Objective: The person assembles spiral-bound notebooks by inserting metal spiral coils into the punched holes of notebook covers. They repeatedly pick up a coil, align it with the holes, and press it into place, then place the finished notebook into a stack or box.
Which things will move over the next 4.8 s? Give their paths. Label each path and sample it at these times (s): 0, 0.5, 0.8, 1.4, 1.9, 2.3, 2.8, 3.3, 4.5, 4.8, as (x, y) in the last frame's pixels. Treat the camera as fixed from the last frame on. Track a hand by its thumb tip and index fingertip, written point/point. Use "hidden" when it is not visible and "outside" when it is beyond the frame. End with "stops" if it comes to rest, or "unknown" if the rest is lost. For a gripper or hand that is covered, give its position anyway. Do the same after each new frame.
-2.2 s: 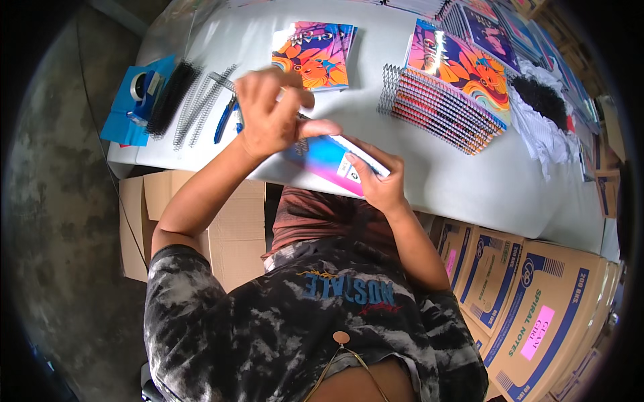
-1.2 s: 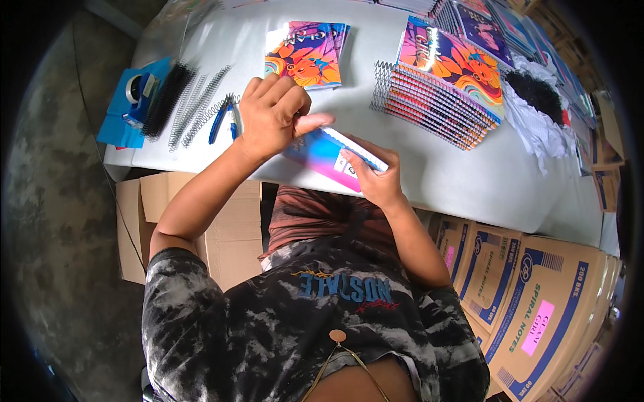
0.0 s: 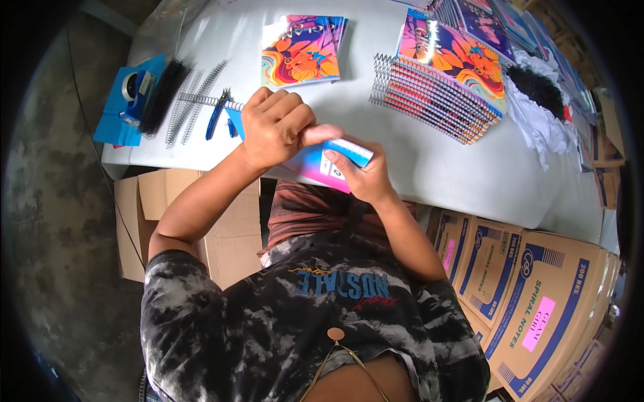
colorful Glam Girl notebook: (307, 159) (314, 159) (314, 146) (324, 141) (328, 135) (328, 142) (326, 133) (312, 123) (310, 156) (321, 152)
metal spiral coil: (238, 106) (260, 111) (261, 101) (298, 105) (294, 97) (258, 90) (281, 88) (299, 97) (329, 102) (345, 111)
left hand: (332, 147)/(299, 124) (320, 200)/(308, 117) (340, 150)/(326, 82) (326, 117)/(322, 106) (333, 118)/(333, 107) (337, 117)/(344, 106) (351, 145)/(349, 83) (336, 224)/(352, 162) (289, 108)/(296, 97) (300, 106)/(303, 95)
right hand: (329, 155)/(324, 134) (335, 158)/(328, 135) (348, 152)/(340, 130) (356, 139)/(352, 121) (358, 134)/(352, 116) (353, 137)/(350, 117) (356, 137)/(351, 117) (346, 141)/(343, 116) (310, 115)/(314, 104) (319, 119)/(329, 104)

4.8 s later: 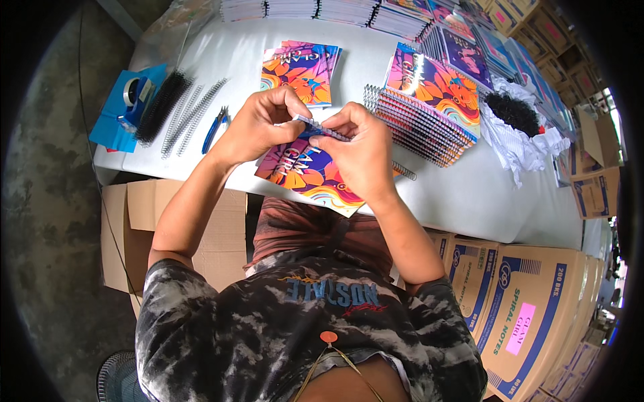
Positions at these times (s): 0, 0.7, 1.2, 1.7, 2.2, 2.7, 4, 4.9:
colorful Glam Girl notebook: (314, 171) (440, 83) (437, 85) stops
colorful Glam Girl notebook: (296, 77) (296, 77) (296, 77) (285, 79) (288, 85) (291, 88) (321, 140) (321, 138)
colorful notebook cover sheet: hidden (309, 79) (322, 41) (329, 38) (321, 38) (293, 82) hidden hidden
metal spiral coil: (337, 135) (417, 92) (417, 101) (418, 102) (418, 102) (418, 102) hidden hidden
metal spiral coil: hidden hidden hidden hidden hidden hidden (198, 107) (225, 124)
left hand: (301, 127)/(305, 118) (397, 80)/(384, 72) (383, 58)/(364, 49) (336, 84)/(314, 57) (330, 59)/(320, 49) (286, 124)/(290, 100) (209, 100)/(201, 98) (251, 96)/(254, 119)
right hand: (316, 140)/(326, 127) (461, 124)/(482, 131) (472, 125)/(476, 124) (386, 138)/(388, 127) (308, 115)/(300, 103) (300, 119)/(313, 104) (355, 149)/(354, 136) (358, 150)/(357, 134)

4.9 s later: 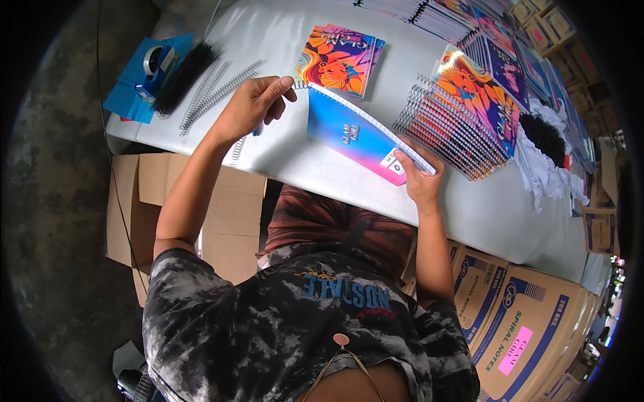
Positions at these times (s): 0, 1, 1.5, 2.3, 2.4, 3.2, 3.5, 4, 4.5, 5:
colorful Glam Girl notebook: (362, 136) (346, 156) (337, 164) (343, 169) (341, 171) (346, 144) (348, 132) (339, 163) (470, 97) (489, 103)
metal spiral coil: (257, 106) (278, 81) (274, 87) (309, 129) (305, 125) (343, 131) (349, 116) (365, 123) (435, 122) (473, 124)
left hand: (290, 79)/(288, 103) (317, 146)/(271, 73) (309, 168)/(284, 109) (329, 226)/(342, 171) (331, 226)/(342, 172) (348, 233)/(371, 173) (367, 226)/(365, 163) (323, 116)/(328, 105) (426, 48)/(419, 34) (443, 63)/(428, 79)
right hand: (396, 152)/(397, 136) (380, 175)/(374, 154) (372, 184)/(371, 164) (372, 177)/(366, 156) (368, 178)/(364, 155) (356, 180)/(363, 151) (352, 173)/(365, 134) (346, 130)/(352, 121) (544, 153)/(557, 137) (517, 143)/(517, 136)

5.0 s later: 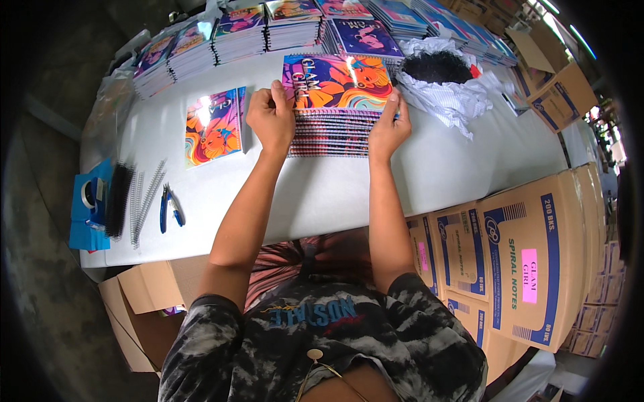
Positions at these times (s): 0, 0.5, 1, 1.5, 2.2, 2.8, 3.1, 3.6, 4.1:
colorful Glam Girl notebook: (213, 129) (209, 134) (254, 187) (253, 176) (252, 175) (252, 176) (253, 175) (258, 180) (258, 186)
metal spiral coil: hidden hidden hidden hidden hidden (115, 213) (162, 189) (174, 177) (193, 169)
small bunch of metal coils: hidden hidden hidden (129, 186) (91, 179) (158, 178) stops
left hand: (277, 81)/(279, 101) (218, 164)/(214, 143) (222, 204)/(221, 191) (142, 179)/(139, 180) (90, 176)/(93, 172) (88, 182)/(89, 186) (166, 167)/(171, 168) (189, 170)/(187, 162) (214, 176)/(189, 142)
right hand: (393, 95)/(394, 89) (377, 142)/(393, 123) (278, 185)/(278, 174) (282, 175)/(275, 160) (284, 173)/(277, 158) (286, 172)/(279, 157) (288, 172)/(281, 157) (293, 176)/(285, 162) (296, 184)/(279, 172)

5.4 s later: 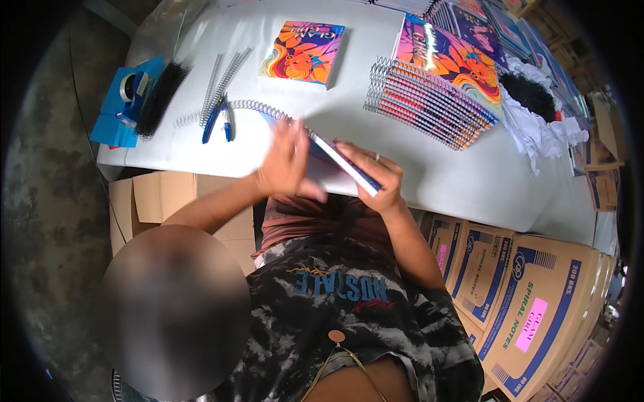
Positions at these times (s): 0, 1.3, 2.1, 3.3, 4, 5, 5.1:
colorful Glam Girl notebook: (322, 159) (304, 141) (326, 176) (454, 59) stops
colorful Glam Girl notebook: (302, 53) (302, 53) (302, 53) (304, 46) (334, 129) (340, 117) (338, 116)
metal spiral coil: (252, 106) (289, 125) (334, 135) (437, 82) (437, 82) hidden hidden
metal spiral coil: hidden hidden (231, 75) (231, 75) (231, 75) (248, 86) (258, 91)
left hand: (317, 206)/(310, 144) (345, 217)/(335, 142) (285, 135)/(292, 120) (314, 69)/(315, 46) (285, 128)/(285, 109) (241, 74)/(248, 83) (256, 81)/(259, 99)
right hand: (347, 165)/(341, 146) (321, 168)/(322, 134) (317, 142)/(326, 128) (492, 134)/(511, 133) (368, 140)/(372, 129) (376, 128)/(373, 109) (375, 127)/(372, 108)

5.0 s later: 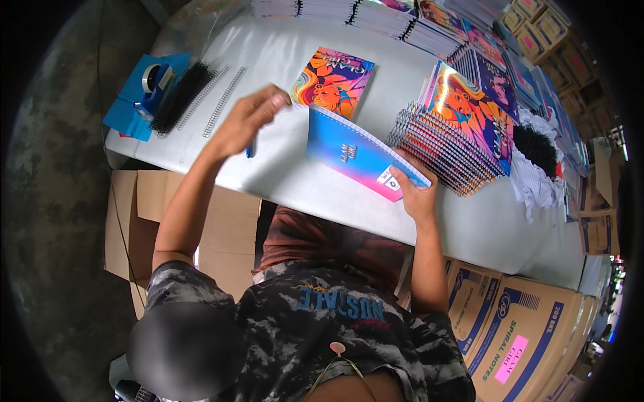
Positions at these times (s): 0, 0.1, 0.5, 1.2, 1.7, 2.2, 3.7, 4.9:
colorful Glam Girl notebook: (359, 154) (358, 153) (357, 157) (352, 168) (344, 183) (341, 189) (321, 154) (509, 99)
metal spiral coil: (277, 109) (286, 116) (280, 105) (269, 108) (276, 118) (266, 124) (322, 139) (491, 133)
left hand: (274, 96)/(277, 105) (288, 107)/(286, 124) (283, 104)/(278, 115) (320, 134)/(301, 78) (313, 185)/(270, 125) (322, 214)/(313, 167) (351, 244)/(354, 181) (456, 51)/(432, 26)
right hand: (391, 169)/(391, 151) (391, 169)/(391, 150) (389, 173)/(389, 156) (385, 183)/(378, 164) (371, 198)/(369, 180) (357, 199)/(358, 180) (337, 187)/(345, 156) (549, 181)/(544, 157)

